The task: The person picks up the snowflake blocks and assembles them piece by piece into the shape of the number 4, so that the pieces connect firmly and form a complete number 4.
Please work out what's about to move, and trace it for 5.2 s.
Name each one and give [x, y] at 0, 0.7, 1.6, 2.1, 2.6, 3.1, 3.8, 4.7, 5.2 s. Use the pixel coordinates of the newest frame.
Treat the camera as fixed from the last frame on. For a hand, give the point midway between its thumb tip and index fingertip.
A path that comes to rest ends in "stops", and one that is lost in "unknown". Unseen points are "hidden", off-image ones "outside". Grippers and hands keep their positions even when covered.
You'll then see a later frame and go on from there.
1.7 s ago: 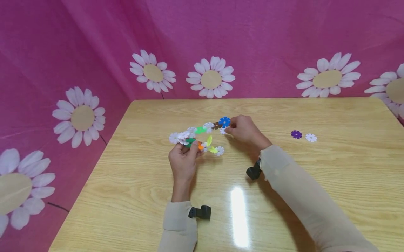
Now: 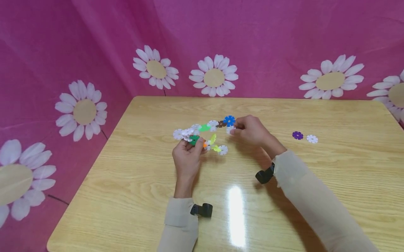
multicolored snowflake block assembly: [203, 135] [205, 135] [210, 134] stops
left hand: [204, 138] [207, 138] [211, 138] [212, 139] [213, 139] [214, 140] stops
right hand: [236, 132] [234, 135] [231, 132] [229, 133] [231, 135] [230, 136] [232, 137] [229, 135] [228, 136]

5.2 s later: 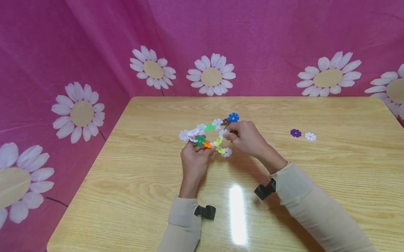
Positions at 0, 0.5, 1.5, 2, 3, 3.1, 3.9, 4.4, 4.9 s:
multicolored snowflake block assembly: [208, 135] [208, 134] [213, 133] [220, 137] [231, 142] [231, 143] [229, 152] [226, 151] [222, 149]
white snowflake block: [223, 133] [222, 133] [227, 126] [234, 129] [239, 131] [239, 131] [229, 143] [227, 142] [222, 141]
left hand: [212, 142] [213, 141] [221, 139] [228, 141] [230, 154] [228, 156] [237, 152] [235, 151] [230, 150]
right hand: [226, 136] [226, 135] [236, 141] [243, 142] [256, 143] [257, 143] [254, 143] [254, 141] [284, 126]

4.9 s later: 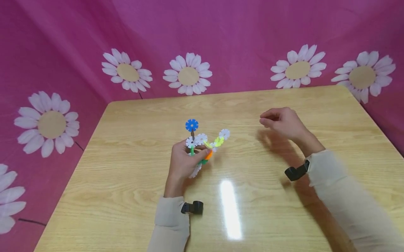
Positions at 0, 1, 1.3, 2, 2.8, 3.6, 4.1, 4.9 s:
purple snowflake block: [273, 124] [272, 124] [271, 124] [267, 124] [238, 139] [225, 147] stops
right hand: [260, 120] [271, 127] [271, 126] [265, 126] [239, 140] [227, 147] stops

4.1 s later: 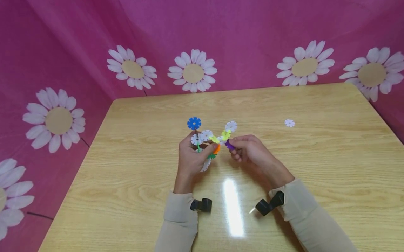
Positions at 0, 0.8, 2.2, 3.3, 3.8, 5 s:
purple snowflake block: [230, 145] [230, 147] [225, 143] [222, 143] stops
white snowflake block: [290, 123] [290, 123] [290, 123] hidden [287, 123] [270, 128]
right hand: [229, 144] [229, 144] [238, 138] [285, 121] [286, 123] [268, 130]

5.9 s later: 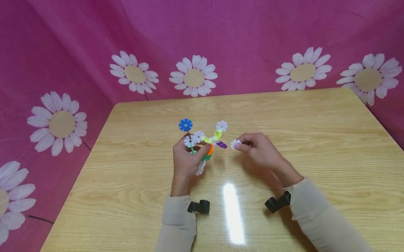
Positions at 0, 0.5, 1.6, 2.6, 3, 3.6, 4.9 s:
multicolored snowflake block assembly: [200, 145] [202, 145] [203, 146] [213, 148] [221, 146] [228, 141] [237, 141]
white snowflake block: [199, 137] [200, 137] [201, 138] [212, 139] [220, 136] [229, 132] [239, 133]
purple snowflake block: [222, 145] [223, 145] [224, 147] [230, 156] [236, 156] [239, 155] [243, 156]
white snowflake block: [235, 144] [233, 146] [232, 148] [236, 160] [241, 163] [241, 161] [245, 162]
left hand: [209, 140] [211, 140] [213, 143] [219, 147] [223, 151] [223, 144] [224, 139]
right hand: [236, 145] [232, 147] [231, 149] [237, 138] [243, 138] [251, 138] [257, 141]

